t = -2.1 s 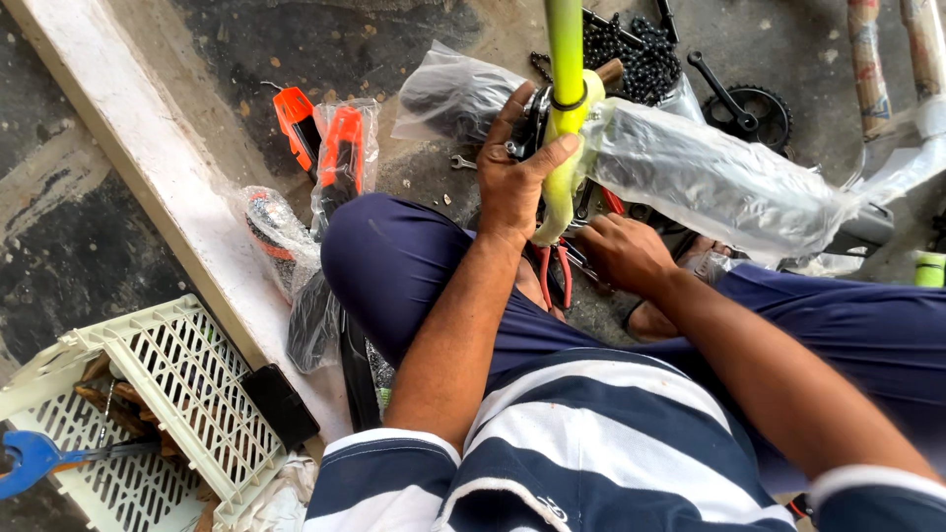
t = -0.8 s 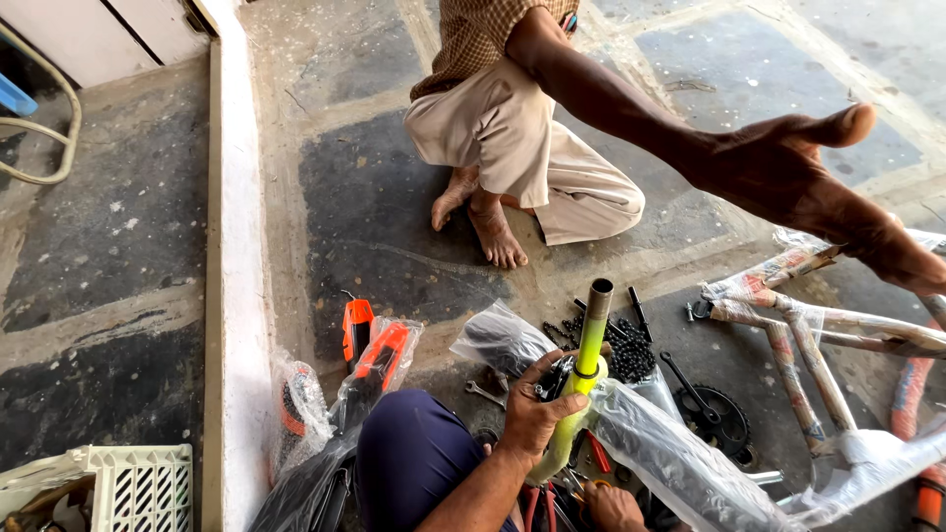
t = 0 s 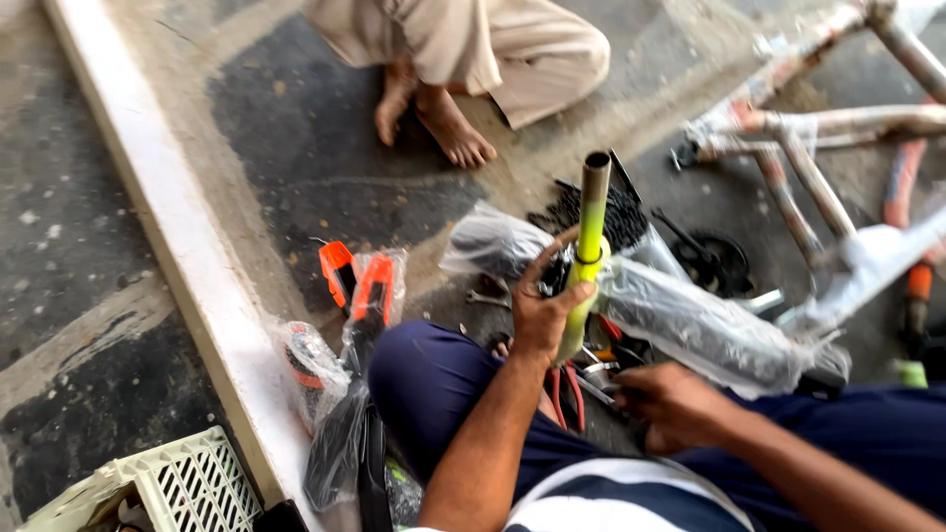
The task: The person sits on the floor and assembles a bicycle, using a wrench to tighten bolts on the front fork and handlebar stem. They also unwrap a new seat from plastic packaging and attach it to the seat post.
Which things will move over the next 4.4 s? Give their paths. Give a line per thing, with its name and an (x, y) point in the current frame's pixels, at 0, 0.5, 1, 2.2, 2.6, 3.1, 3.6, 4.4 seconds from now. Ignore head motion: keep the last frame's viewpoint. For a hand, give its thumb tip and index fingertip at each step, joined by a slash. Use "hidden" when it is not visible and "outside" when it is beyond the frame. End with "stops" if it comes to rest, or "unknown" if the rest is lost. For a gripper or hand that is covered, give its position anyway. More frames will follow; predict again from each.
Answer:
silver offset ring wrench: (606, 392) (671, 287) (641, 205) (671, 299) (670, 214) (670, 244) (674, 203) (683, 197)
right hand: (630, 407)/(621, 394) (639, 288)/(640, 277) (638, 224)/(634, 218) (647, 318)/(657, 309) (646, 229)/(651, 234) (642, 253)/(651, 256) (662, 205)/(665, 222) (664, 209)/(663, 223)

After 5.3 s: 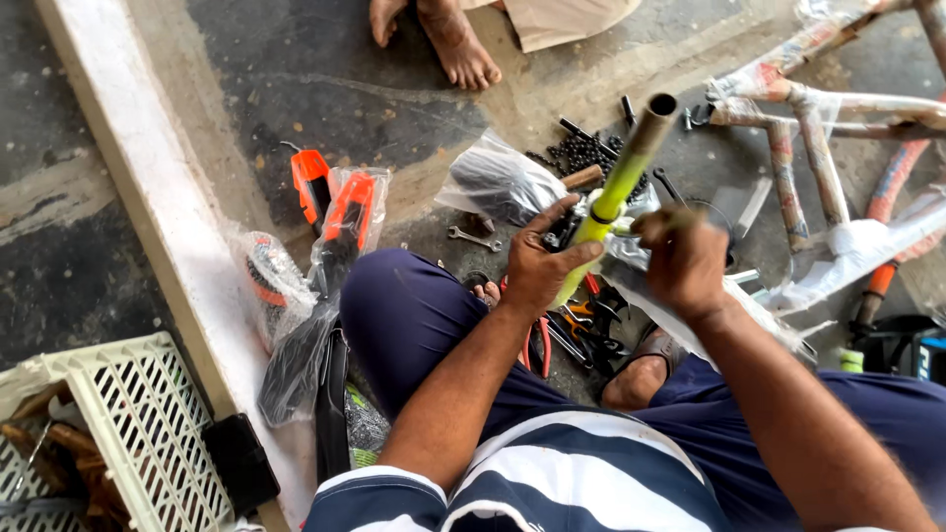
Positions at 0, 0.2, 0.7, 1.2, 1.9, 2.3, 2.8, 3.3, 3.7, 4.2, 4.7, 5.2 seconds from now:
silver offset ring wrench: (695, 222) (683, 162) (672, 171) (673, 169) (679, 161) (675, 167) (708, 193) (701, 153) (679, 166) (693, 177) (650, 265) (669, 264)
right hand: (654, 212)/(662, 219) (669, 164)/(657, 182) (656, 173)/(646, 187) (659, 173)/(653, 189) (664, 166)/(660, 182) (660, 171)/(654, 182) (669, 209)/(675, 208) (680, 164)/(678, 182) (662, 169)/(653, 180) (676, 190)/(675, 192) (636, 251)/(642, 250) (642, 245)/(653, 243)

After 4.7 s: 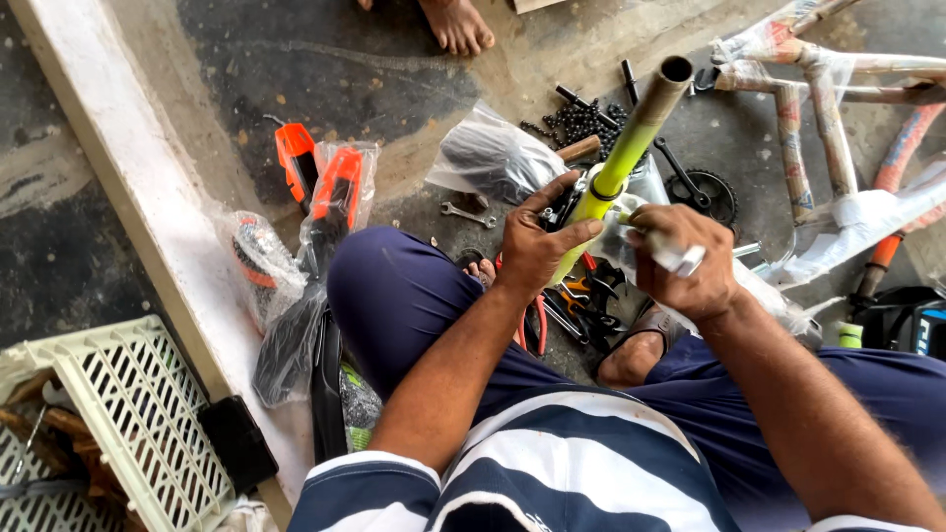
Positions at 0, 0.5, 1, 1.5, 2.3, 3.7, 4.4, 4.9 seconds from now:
neon yellow bicycle fork with plastic-wrapped mudguard: (596, 204) (599, 201) (598, 201) (599, 204) (596, 201) (566, 181) (544, 195) (562, 189)
silver offset ring wrench: (655, 245) (675, 245) (639, 281) (684, 136) (701, 142) (805, 263) (769, 321) (827, 274)
left hand: (595, 225)/(578, 177) (599, 224)/(582, 177) (599, 223)/(584, 174) (600, 227)/(584, 176) (597, 225)/(582, 176) (547, 173)/(549, 156) (524, 175)/(523, 155) (533, 151)/(549, 150)
right hand: (640, 230)/(646, 229) (647, 224)/(659, 222) (621, 251)/(638, 248) (676, 139)/(663, 152) (669, 160)/(677, 168) (774, 304)/(799, 273) (778, 352)/(783, 322) (820, 273)/(800, 257)

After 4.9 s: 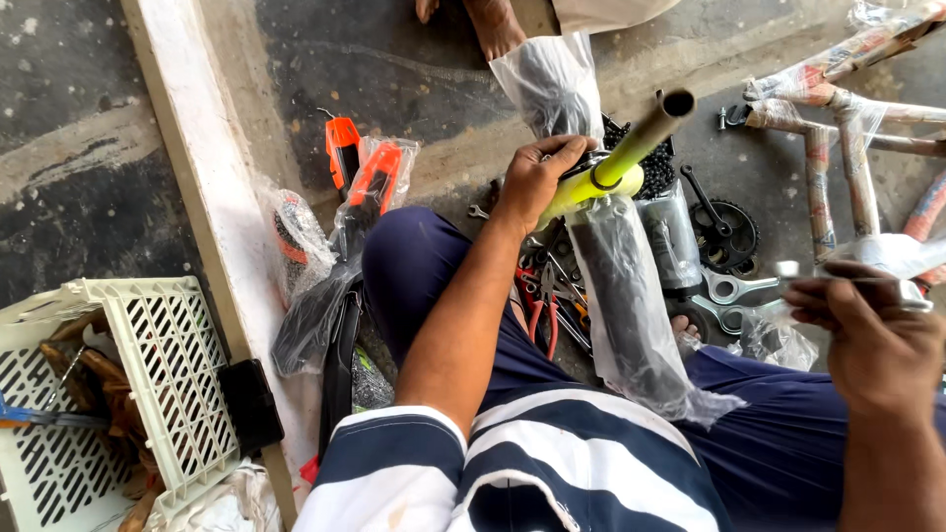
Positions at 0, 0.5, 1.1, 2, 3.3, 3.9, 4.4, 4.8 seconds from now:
neon yellow bicycle fork with plastic-wrapped mudguard: (599, 183) (590, 174) (587, 167) (578, 160) (577, 161) (576, 158) (575, 169) (592, 174)
silver offset ring wrench: (854, 285) (709, 227) (678, 179) (689, 144) (670, 141) (660, 163) (665, 173) (708, 157)
left hand: (576, 143)/(590, 145) (567, 131)/(583, 135) (562, 127)/(581, 131) (551, 117)/(567, 123) (551, 116)/(566, 123) (547, 116)/(563, 124) (548, 121)/(564, 128) (572, 126)/(585, 135)
right hand: (847, 283)/(828, 268) (654, 223)/(658, 206) (602, 199)/(629, 192) (607, 192)/(626, 172) (639, 204)/(637, 191) (602, 189)/(627, 173) (606, 198)/(632, 189) (623, 210)/(659, 196)

